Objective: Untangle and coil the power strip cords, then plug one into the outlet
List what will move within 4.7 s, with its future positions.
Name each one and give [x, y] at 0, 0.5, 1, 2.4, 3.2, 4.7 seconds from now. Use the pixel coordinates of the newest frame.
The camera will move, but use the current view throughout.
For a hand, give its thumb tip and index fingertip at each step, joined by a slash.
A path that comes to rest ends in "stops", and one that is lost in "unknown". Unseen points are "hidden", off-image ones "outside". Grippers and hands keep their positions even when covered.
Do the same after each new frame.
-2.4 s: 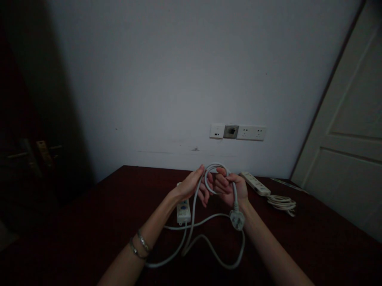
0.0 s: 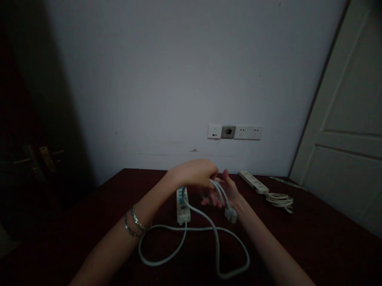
white power strip with blue sockets and cord: [183, 204] [185, 202] [184, 203] [183, 204] [182, 191] [181, 195]
left hand: [214, 187]/[210, 187] [208, 168]/[207, 176] unknown
right hand: [222, 169]/[204, 190] [228, 165]/[204, 179] [236, 161]/[199, 167] [234, 161]/[212, 166] [211, 178]/[202, 179] [223, 167]/[212, 162]

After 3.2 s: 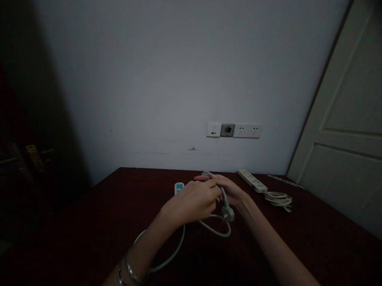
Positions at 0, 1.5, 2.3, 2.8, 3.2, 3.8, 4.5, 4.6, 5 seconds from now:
white power strip with blue sockets and cord: [180, 193] [179, 197] [181, 198] [180, 200] [180, 202] [182, 206] stops
left hand: [214, 200]/[221, 202] [208, 172]/[212, 174] [210, 175]/[213, 168] [209, 173]/[214, 169] [217, 198]/[216, 189] [220, 264]/[224, 230] [208, 168]/[209, 168] [207, 167]/[208, 166] [203, 166]/[204, 167]
right hand: [210, 178]/[201, 179] [223, 167]/[212, 162] [224, 162]/[210, 163] [222, 164]/[206, 159] [217, 170]/[211, 156] [225, 187]/[211, 155] [219, 195]/[194, 188] [216, 193]/[193, 187] [222, 175]/[202, 169]

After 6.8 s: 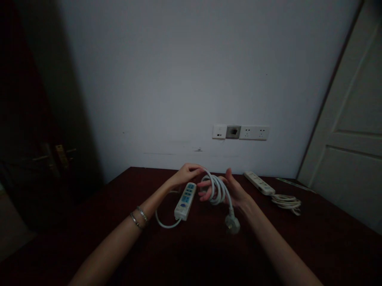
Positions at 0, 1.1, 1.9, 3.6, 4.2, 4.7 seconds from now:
left hand: [205, 170]/[206, 174] [207, 170]/[213, 168] [209, 171]/[212, 178] unknown
right hand: [225, 168]/[199, 185] [214, 175]/[207, 178] [217, 186]/[208, 181] [218, 199]/[193, 179] [222, 222]/[187, 185] [228, 184]/[209, 155]

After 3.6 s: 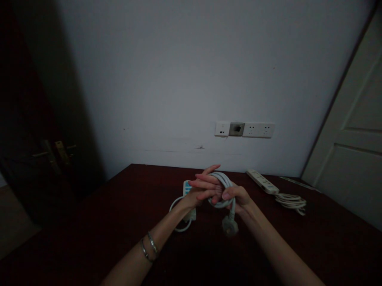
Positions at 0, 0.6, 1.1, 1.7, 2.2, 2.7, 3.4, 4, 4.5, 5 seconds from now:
white power strip with blue sockets and cord: [188, 194] [189, 196] [188, 195] [188, 192] [190, 189] [192, 206] [196, 209] [201, 209] [204, 206] [204, 210]
right hand: [223, 199]/[197, 178] [230, 225]/[190, 185] [235, 185]/[213, 153] [225, 175]/[224, 149] [225, 169]/[213, 167] [220, 173]/[200, 200] [213, 188]/[198, 196] [233, 191]/[220, 209] [229, 192]/[220, 204] [233, 184]/[229, 202]

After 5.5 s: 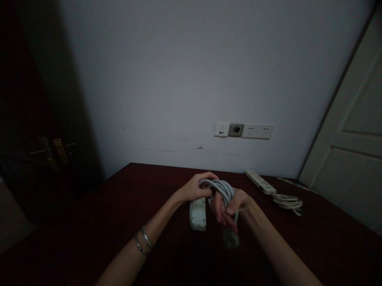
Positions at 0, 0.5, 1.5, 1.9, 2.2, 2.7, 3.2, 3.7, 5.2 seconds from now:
white power strip with blue sockets and cord: [198, 212] [194, 214] [201, 213] [203, 192] [196, 190] [194, 188] [168, 180] [169, 180] [187, 202]
left hand: [212, 195]/[218, 187] [212, 201]/[223, 195] [213, 199]/[221, 200] [218, 217]/[224, 210] [212, 207]/[222, 200] [204, 194]/[218, 179] [196, 196]/[219, 192] [198, 191]/[218, 184] [207, 184]/[217, 173]
right hand: [229, 210]/[218, 224] [229, 235]/[218, 242] [233, 177]/[222, 176] [255, 154]/[248, 145] [269, 151]/[260, 141] [261, 152]/[260, 144] [217, 187]/[204, 175] [224, 198]/[208, 204] [221, 181]/[232, 190]

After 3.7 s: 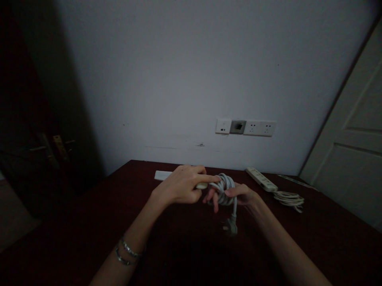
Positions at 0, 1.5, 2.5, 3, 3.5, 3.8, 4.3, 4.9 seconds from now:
white power strip with blue sockets and cord: [170, 176] [189, 199] [193, 211] [191, 214] [189, 213] [188, 213] [190, 210] [190, 210]
left hand: [200, 188]/[221, 181] [209, 181]/[220, 169] [208, 190]/[226, 169] [211, 188]/[222, 182] [199, 174]/[203, 172] [199, 173]/[205, 170] [208, 174]/[213, 154] [210, 174]/[214, 171]
right hand: [226, 195]/[210, 201] [224, 178]/[235, 187] [226, 186]/[234, 199] [215, 189]/[210, 200] [206, 200]/[205, 174] [206, 193]/[203, 170] [217, 169]/[211, 157] [216, 173]/[211, 162]

